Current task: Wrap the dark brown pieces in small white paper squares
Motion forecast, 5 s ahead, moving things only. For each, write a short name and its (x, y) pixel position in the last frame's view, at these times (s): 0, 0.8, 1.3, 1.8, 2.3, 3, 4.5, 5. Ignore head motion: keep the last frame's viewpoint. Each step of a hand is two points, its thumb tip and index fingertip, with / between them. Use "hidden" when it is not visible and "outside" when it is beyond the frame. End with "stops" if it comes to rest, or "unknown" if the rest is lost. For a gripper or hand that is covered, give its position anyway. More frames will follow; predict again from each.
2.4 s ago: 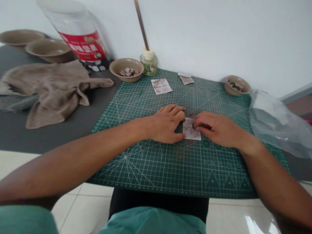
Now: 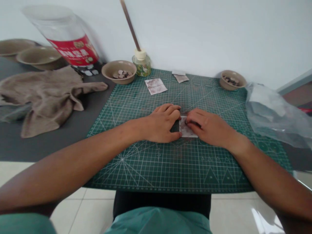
small dark brown piece: (186, 122) (187, 120) (192, 130) (184, 128) (191, 120) (185, 122) (190, 120) (188, 133)
right hand: (193, 124)/(191, 126) (193, 125)/(191, 126) (194, 132)/(192, 133) (192, 129)/(188, 130) (195, 125)/(192, 126) (192, 126)/(189, 127) (194, 126)/(192, 128) (192, 132)/(189, 134)

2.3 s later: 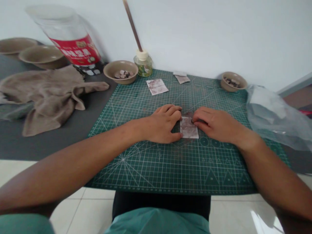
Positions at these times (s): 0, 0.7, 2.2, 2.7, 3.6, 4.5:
small dark brown piece: (193, 122) (187, 123) (192, 122) (190, 134) (186, 123) (192, 122)
right hand: (197, 127)/(194, 128) (194, 127)/(191, 129) (196, 128)/(194, 129) (194, 133)/(191, 135) (193, 126)/(190, 128) (196, 125)/(194, 127)

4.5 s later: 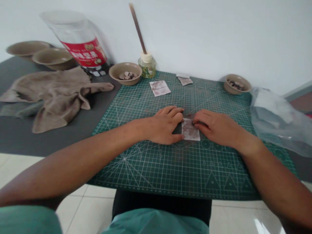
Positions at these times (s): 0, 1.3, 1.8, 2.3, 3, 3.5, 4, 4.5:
small dark brown piece: (194, 124) (197, 138) (188, 132) (190, 122) (194, 122) (186, 133) (192, 120) (195, 135)
right hand: (198, 127)/(196, 128) (199, 140)/(198, 142) (194, 134)/(192, 137) (195, 127)/(193, 129) (198, 128)/(195, 130) (193, 133)/(189, 135) (197, 126)/(195, 127) (196, 136)/(196, 139)

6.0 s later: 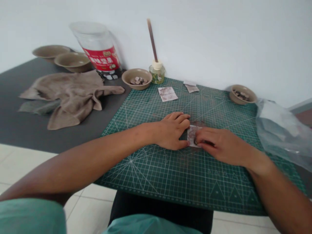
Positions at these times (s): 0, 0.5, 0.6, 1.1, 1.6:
small dark brown piece: (195, 141) (191, 128) (198, 128) (198, 143) (204, 121)
left hand: (187, 144)/(186, 128) (186, 143)/(186, 128) (187, 142)/(185, 128) (187, 144)/(186, 129) (199, 136)/(200, 119)
right hand: (198, 140)/(198, 143) (199, 130)/(197, 133) (202, 133)/(201, 134) (201, 143)/(201, 146) (206, 125)/(208, 126)

